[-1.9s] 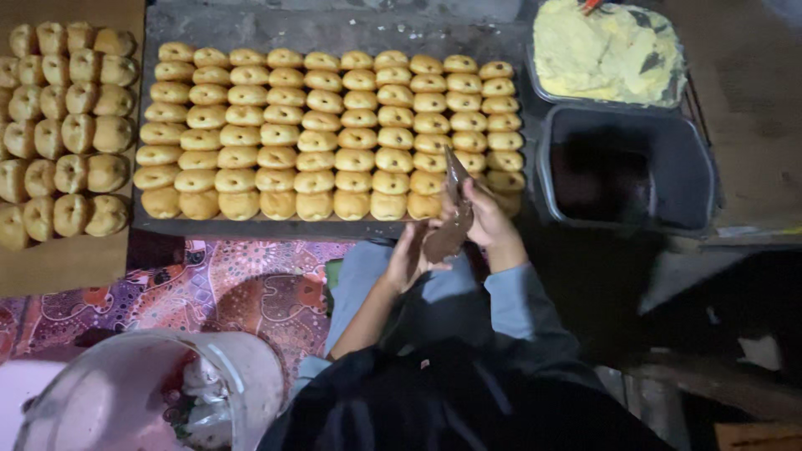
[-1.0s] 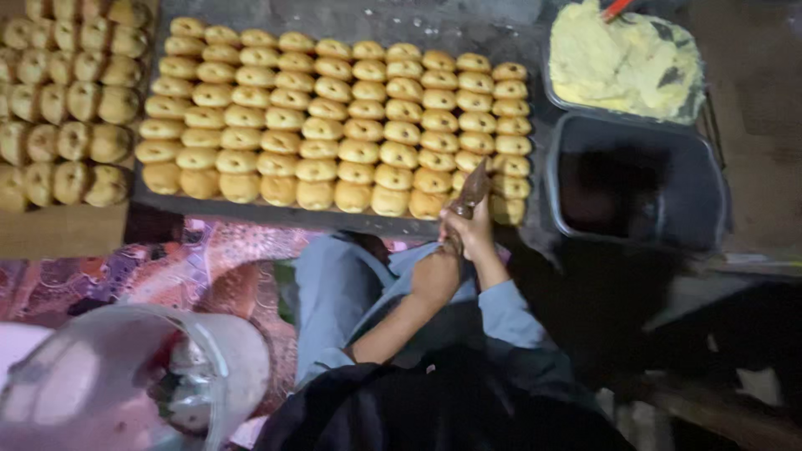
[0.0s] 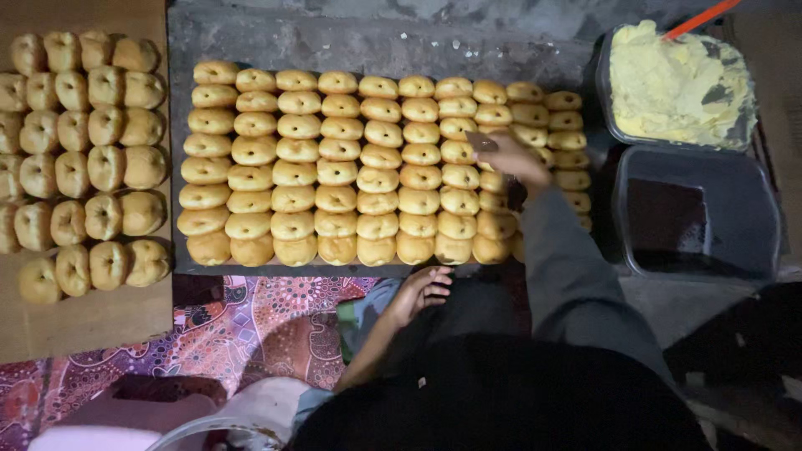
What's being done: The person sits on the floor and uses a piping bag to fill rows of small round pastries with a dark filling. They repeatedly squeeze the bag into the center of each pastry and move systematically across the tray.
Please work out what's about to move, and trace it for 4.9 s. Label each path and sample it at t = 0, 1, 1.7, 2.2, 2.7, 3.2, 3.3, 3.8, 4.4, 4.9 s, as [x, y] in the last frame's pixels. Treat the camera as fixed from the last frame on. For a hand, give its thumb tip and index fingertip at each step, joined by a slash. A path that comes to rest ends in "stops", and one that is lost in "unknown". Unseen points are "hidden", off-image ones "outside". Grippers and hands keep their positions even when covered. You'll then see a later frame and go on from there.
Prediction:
piping bag of chocolate filling: [496, 159] [487, 147] [497, 157] [511, 136] [500, 132] [500, 140] [501, 139] [511, 121] [500, 122] [495, 127]
left hand: [433, 271]/[448, 271] [406, 279]/[432, 280] [406, 280]/[431, 281] [407, 281]/[433, 283] [410, 282]/[437, 284] [409, 282]/[436, 284] [409, 281]/[436, 284] [409, 285]/[437, 288] stops
right hand: [473, 158]/[477, 154] [467, 136]/[482, 135] [474, 141]/[483, 140] [493, 119]/[487, 122] [473, 108]/[478, 98] [480, 116]/[505, 103] [480, 118]/[491, 114] [489, 93]/[495, 94] [480, 87]/[492, 101] [478, 89]/[484, 98]

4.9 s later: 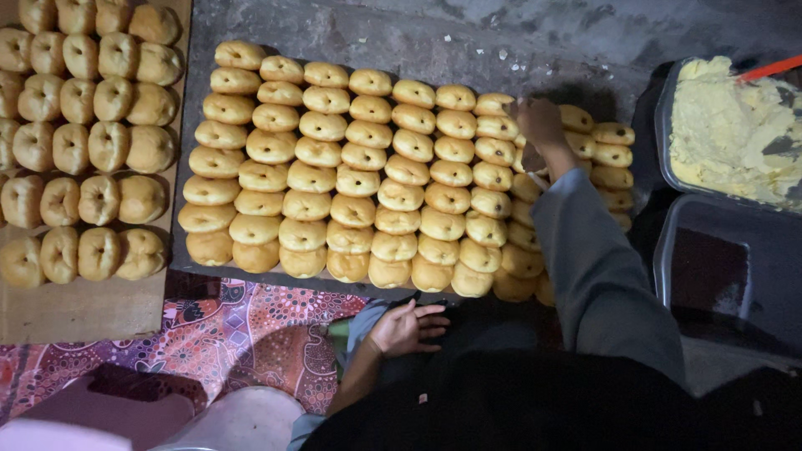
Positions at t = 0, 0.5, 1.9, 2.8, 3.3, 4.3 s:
piping bag of chocolate filling: [529, 143] [528, 143] [486, 311] [477, 281] [516, 283] [515, 290]
left hand: [413, 301]/[444, 310] [411, 299]/[442, 309] [437, 350]/[444, 356] [486, 289]/[477, 281] [504, 273]/[488, 263] [490, 300]/[482, 307]
right hand: [517, 100]/[522, 110] [524, 100]/[526, 110] [499, 294]/[485, 258] [498, 283]/[448, 279] [525, 311]/[498, 270] [501, 288]/[492, 284]

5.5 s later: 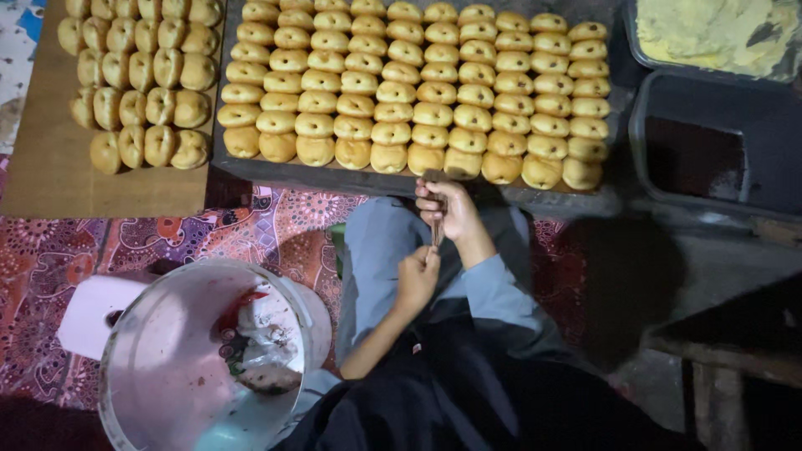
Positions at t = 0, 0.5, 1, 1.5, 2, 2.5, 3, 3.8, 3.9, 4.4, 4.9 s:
piping bag of chocolate filling: [437, 207] [437, 213] [431, 231] [430, 229] [426, 231] [426, 232] [429, 233] [464, 184] [466, 178] [460, 168] [465, 174]
left hand: [434, 248]/[432, 262] [434, 290]/[433, 298] [432, 300]/[432, 299] [423, 290]/[427, 294] [424, 287]/[426, 294] [426, 289]/[427, 295] stops
right hand: [431, 182]/[421, 183] [418, 197]/[423, 184] [418, 204]/[421, 199] [420, 188]/[424, 190] [421, 185]/[424, 196] [421, 187]/[425, 200] [424, 191]/[426, 204] [442, 166]/[456, 168] [444, 163]/[458, 166] [441, 164]/[457, 160] [444, 164]/[465, 163]

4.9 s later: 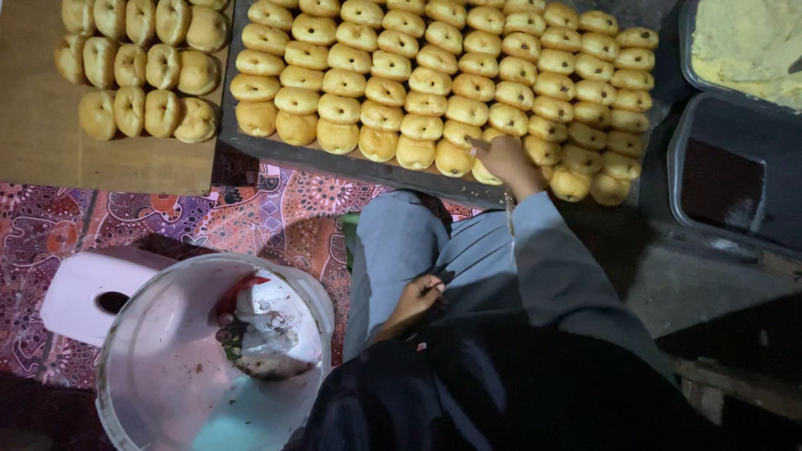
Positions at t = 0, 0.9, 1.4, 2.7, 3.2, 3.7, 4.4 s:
piping bag of chocolate filling: [491, 165] [493, 136] [503, 144] [503, 117] [519, 132] [502, 179] [501, 206]
left hand: [442, 287]/[443, 290] [445, 289]/[447, 293] [443, 287]/[447, 290] [447, 291]/[452, 294] [444, 287]/[450, 290] [443, 225]/[441, 213] [487, 221]/[494, 234]
right hand: [471, 152]/[491, 153] [478, 128]/[494, 129] [481, 130]/[501, 131] [486, 108]/[503, 115] [493, 101]/[504, 107] [538, 134]/[501, 143] [518, 218]/[485, 196]

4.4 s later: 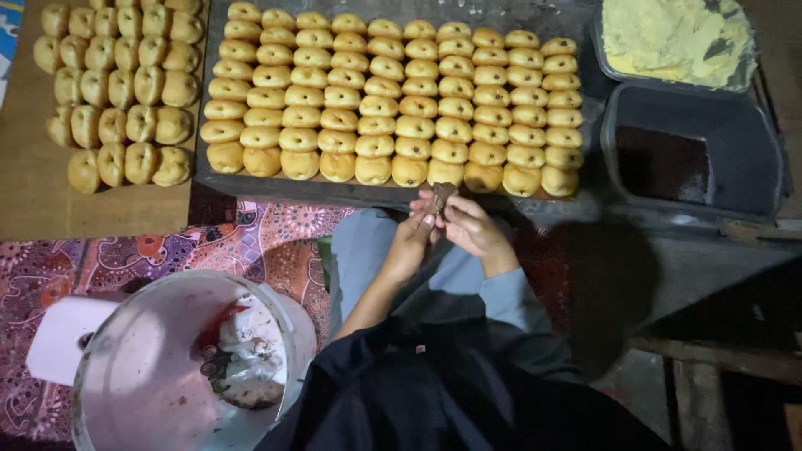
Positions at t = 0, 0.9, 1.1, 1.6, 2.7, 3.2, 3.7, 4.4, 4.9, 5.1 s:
piping bag of chocolate filling: [439, 203] [440, 200] [448, 192] [440, 215] [462, 172] [455, 124] [458, 125] [448, 123] [456, 129] [458, 128]
left hand: [431, 218]/[440, 230] [417, 219]/[423, 227] [428, 232]/[432, 245] [432, 259]/[436, 271] [417, 257]/[405, 246] [394, 247]/[370, 230] [394, 251]/[371, 235] stops
right hand: [450, 209]/[424, 196] [427, 205]/[417, 211] [441, 193]/[430, 208] [447, 168]/[453, 194] [453, 158]/[445, 141] [444, 124]/[453, 129] [451, 127]/[466, 128] [440, 124]/[452, 125] [450, 130]/[463, 134] [452, 128]/[467, 133]

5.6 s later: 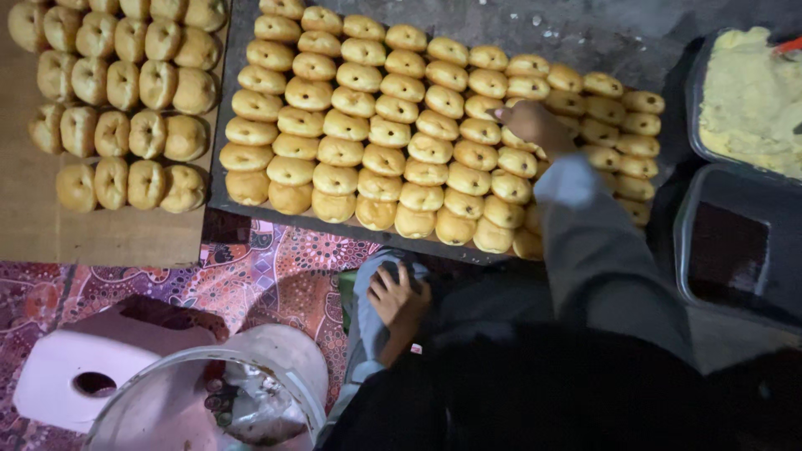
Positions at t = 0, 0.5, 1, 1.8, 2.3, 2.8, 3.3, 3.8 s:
piping bag of chocolate filling: [504, 116] [504, 117] [505, 118] [502, 119] [504, 118] [540, 166] [527, 274] [514, 298]
left hand: [420, 279]/[397, 259] [424, 279]/[400, 259] [426, 281]/[402, 261] [426, 281]/[401, 261] [426, 279]/[402, 260] [421, 278]/[396, 257] [432, 275]/[429, 260] [486, 318]/[491, 333]
right hand: [495, 111]/[512, 120] [491, 111]/[503, 120] [499, 118]/[509, 121] [497, 116]/[508, 118] [499, 114]/[511, 117] [534, 117]/[515, 128] [551, 264]/[523, 223] [544, 300]/[514, 289]

